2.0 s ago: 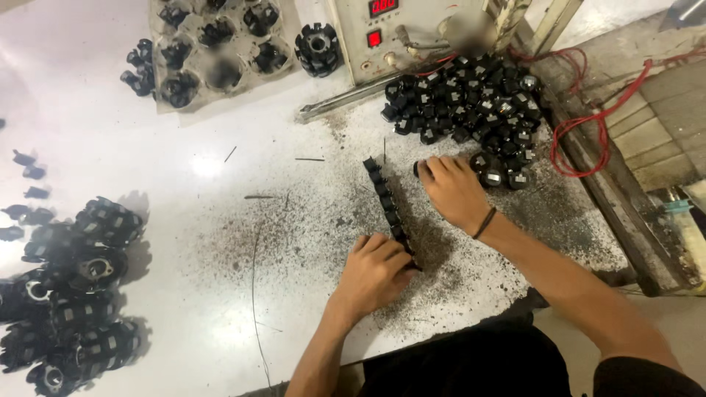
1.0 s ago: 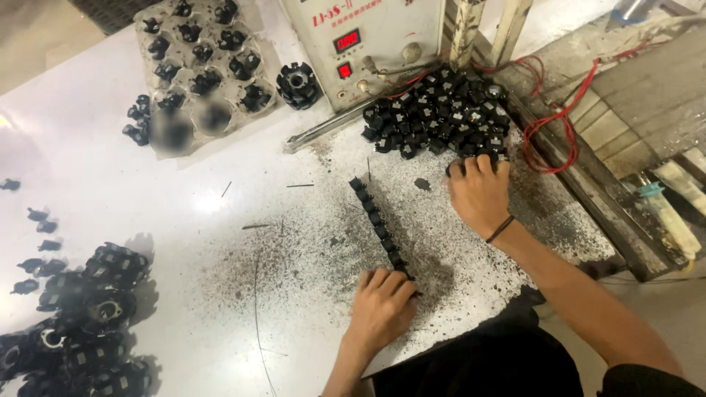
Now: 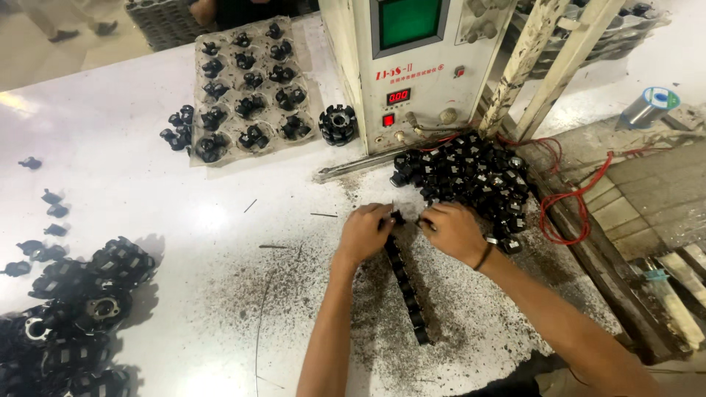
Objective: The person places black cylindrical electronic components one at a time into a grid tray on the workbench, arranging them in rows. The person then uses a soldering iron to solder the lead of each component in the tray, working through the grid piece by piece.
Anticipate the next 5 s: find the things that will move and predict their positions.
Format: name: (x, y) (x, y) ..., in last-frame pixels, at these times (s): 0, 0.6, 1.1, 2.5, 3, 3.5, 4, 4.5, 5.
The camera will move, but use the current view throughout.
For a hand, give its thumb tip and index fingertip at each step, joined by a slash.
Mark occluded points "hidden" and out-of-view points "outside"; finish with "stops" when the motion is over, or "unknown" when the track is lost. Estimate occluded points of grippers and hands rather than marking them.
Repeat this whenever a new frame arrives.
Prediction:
black cylindrical component: hidden (429, 198) (421, 247) (404, 236) hidden hidden hidden hidden hidden
black cylindrical component: hidden hidden hidden (433, 204) (435, 224) (428, 285) (422, 278) hidden hidden
left hand: (396, 215)/(397, 201) (408, 231)/(413, 210) (407, 233)/(414, 217) (413, 251)/(418, 219) (420, 268)/(416, 213) (418, 270)/(414, 216) (417, 269)/(413, 220) (420, 286)/(420, 214) (418, 286)/(417, 220)
right hand: (416, 220)/(419, 215) (430, 209)/(430, 206) (407, 248)/(416, 244) (415, 259)/(423, 260) (438, 235)/(432, 214) (436, 293)/(426, 274) (422, 281)/(425, 278) (455, 246)/(446, 225) (454, 245)/(453, 228)

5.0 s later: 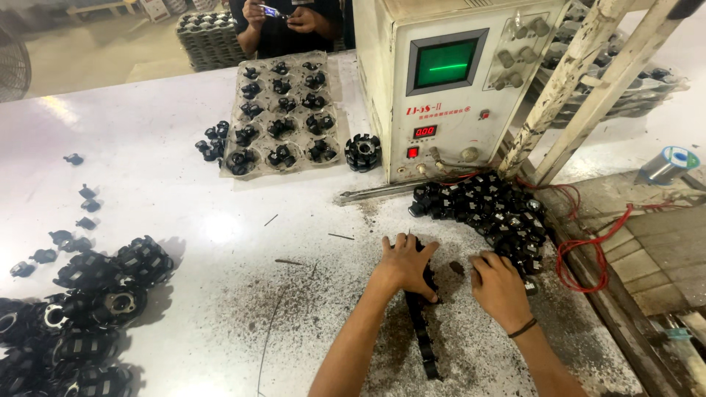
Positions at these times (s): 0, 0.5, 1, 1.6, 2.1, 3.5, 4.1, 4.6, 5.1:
black cylindrical component: (477, 262) (476, 267) (449, 322) (438, 315) (442, 322) hidden hidden (431, 314) (431, 314)
black cylindrical component: hidden hidden (504, 287) (504, 287) (504, 287) (469, 330) (440, 332) hidden hidden
black cylindrical component: hidden hidden (527, 294) (527, 294) (527, 294) (527, 294) (527, 294) (516, 288) (476, 350)
left hand: (434, 305)/(436, 241) (434, 307)/(434, 247) (434, 310)/(428, 247) (433, 309)/(425, 249) (432, 315)/(429, 253) (431, 322)/(430, 318) (429, 322)/(430, 321) (438, 340)/(437, 329) (434, 342)/(435, 337)
right hand: (472, 268)/(471, 251) (474, 272)/(467, 254) (455, 329)/(449, 314) (438, 323)/(444, 321) (439, 331)/(447, 328) (462, 341)/(466, 320) (461, 325)/(462, 319) (506, 306)/(502, 287) (476, 352)/(476, 337)

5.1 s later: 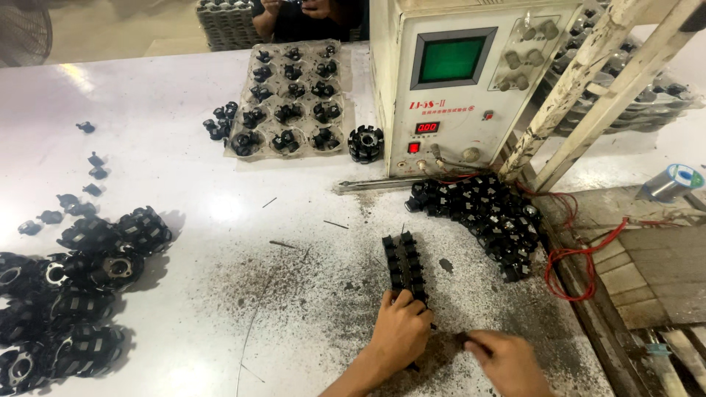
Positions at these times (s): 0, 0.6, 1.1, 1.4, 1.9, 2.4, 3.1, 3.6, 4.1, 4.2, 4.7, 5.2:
black cylindrical component: (462, 339) (436, 340) hidden hidden hidden hidden (429, 334) (429, 334) (429, 334) (429, 334) hidden hidden
black cylindrical component: hidden (510, 273) (503, 268) (470, 298) (438, 360) (438, 359) hidden hidden (435, 367) stops
black cylindrical component: hidden hidden hidden hidden hidden hidden (512, 266) (482, 292) (464, 350) (458, 376) (461, 371) (424, 246)
left hand: (423, 327)/(424, 323) (420, 326)/(425, 322) (436, 344)/(440, 333) (428, 351)/(432, 341) (427, 348)/(426, 344) (429, 356)/(428, 350) (431, 364)/(437, 354) (428, 368)/(433, 356) (417, 365)/(419, 356) (420, 370)/(420, 360) (423, 341)/(424, 337) (411, 247)/(415, 239)
right hand: (463, 342)/(464, 328) (446, 340)/(446, 329) (492, 279)/(496, 261) (467, 308)/(468, 296) (443, 371)/(445, 356) (478, 309)/(477, 296) (509, 276)/(507, 258) (494, 300)/(485, 281) (475, 358)/(475, 353) (465, 382)/(466, 376) (464, 374)/(463, 373) (422, 231)/(430, 230)

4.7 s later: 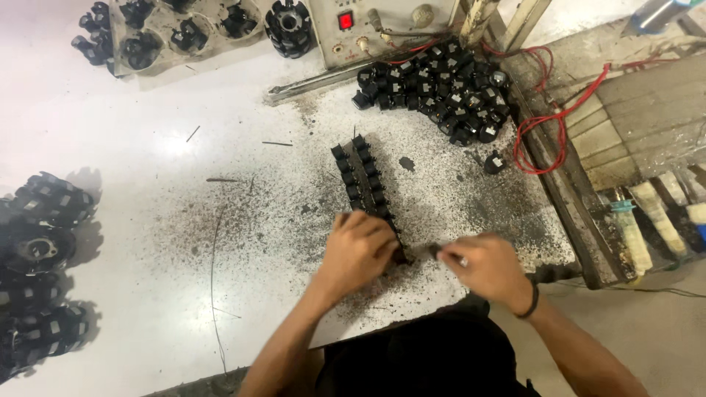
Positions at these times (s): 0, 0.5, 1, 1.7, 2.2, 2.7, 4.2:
black cylindrical component: (435, 251) (382, 135) hidden hidden hidden hidden hidden
black cylindrical component: hidden hidden (410, 123) (425, 150) (405, 148) hidden hidden
left hand: (393, 234)/(393, 230) (368, 139)/(372, 129) (393, 133)/(402, 124) (403, 154)/(407, 136) (409, 160)/(414, 133) (414, 171)/(410, 141) (406, 183)/(401, 134)
right hand: (437, 254)/(437, 253) (375, 118)/(384, 115) (423, 161)/(408, 147) (421, 150)/(417, 138) (413, 137)/(416, 127) (415, 132)/(407, 111) (420, 155)/(419, 139)

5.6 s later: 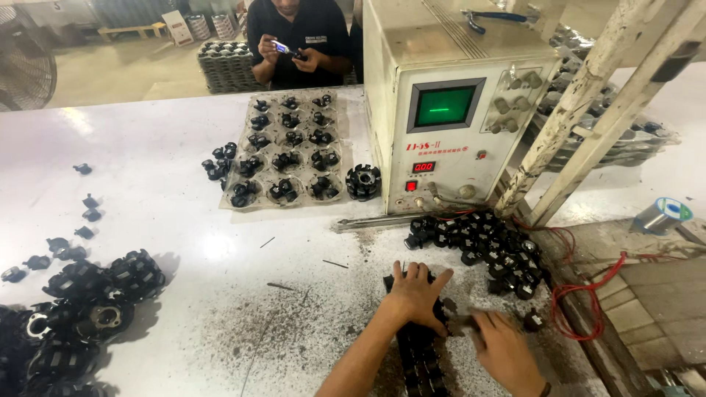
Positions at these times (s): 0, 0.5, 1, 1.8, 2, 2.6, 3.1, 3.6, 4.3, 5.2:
black cylindrical component: (462, 324) (439, 343) hidden hidden hidden hidden hidden hidden hidden hidden
black cylindrical component: hidden hidden (488, 290) (447, 357) (444, 357) hidden hidden hidden hidden hidden
black cylindrical component: hidden hidden hidden hidden hidden (499, 283) (479, 361) (452, 381) hidden hidden
black cylindrical component: (534, 321) (534, 321) (534, 321) (534, 321) (534, 321) (534, 321) (534, 321) (534, 321) outside hidden
left hand: (447, 340)/(450, 266) (442, 341)/(443, 268) (447, 353)/(450, 268) (434, 344)/(435, 342) (434, 343)/(437, 342) (443, 361)/(447, 350) (440, 358)/(439, 352) (444, 367)/(445, 363) (442, 382)/(444, 378) (424, 276)/(422, 271)
right hand: (474, 331)/(469, 303) (446, 354)/(447, 343) (488, 301)/(477, 278) (453, 370)/(451, 356) (452, 368)/(453, 355) (487, 296)/(484, 276) (499, 378)/(478, 351) (475, 363)/(487, 357) outside (519, 342)/(506, 315)

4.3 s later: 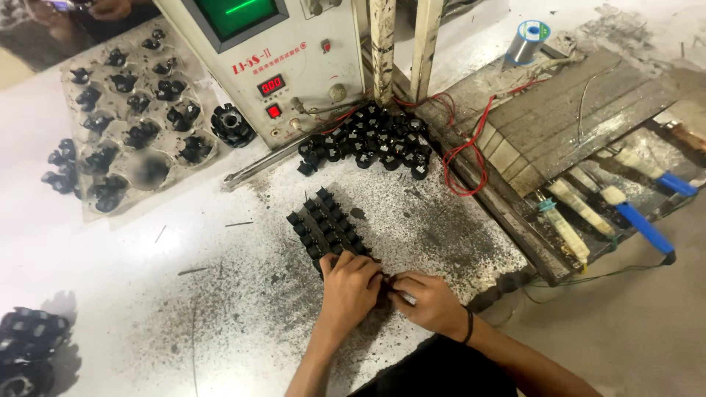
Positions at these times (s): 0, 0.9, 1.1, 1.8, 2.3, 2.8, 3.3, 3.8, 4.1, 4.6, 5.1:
black cylindrical component: hidden (427, 191) (397, 201) (348, 186) hidden hidden hidden hidden hidden hidden hidden
black cylindrical component: hidden hidden hidden (368, 163) (369, 214) (367, 200) hidden hidden hidden hidden hidden
black cylindrical component: hidden hidden hidden hidden hidden (381, 151) (382, 206) (373, 213) (369, 214) hidden hidden
black cylindrical component: hidden hidden hidden hidden hidden hidden hidden (407, 169) (403, 177) (380, 217) hidden
black cylindrical component: hidden hidden hidden hidden hidden hidden hidden hidden hidden (419, 162) (409, 210)
left hand: (377, 275)/(377, 271) (334, 189)/(333, 185) (337, 190)/(335, 186) (347, 189)/(346, 179) (359, 190)/(363, 182) (369, 203)/(370, 183) (367, 203)/(368, 182) (367, 202)/(369, 187) (359, 198)/(357, 174) (371, 215)/(366, 187) (382, 225)/(367, 184)
right hand: (391, 298)/(394, 290) (434, 211)/(417, 192) (389, 212)/(398, 206) (375, 175)/(369, 163) (379, 217)/(386, 215) (384, 179)/(375, 157) (391, 219)/(386, 202) (378, 213)/(384, 211) (404, 186)/(397, 174) (376, 211)/(388, 209) (413, 218)/(410, 207)

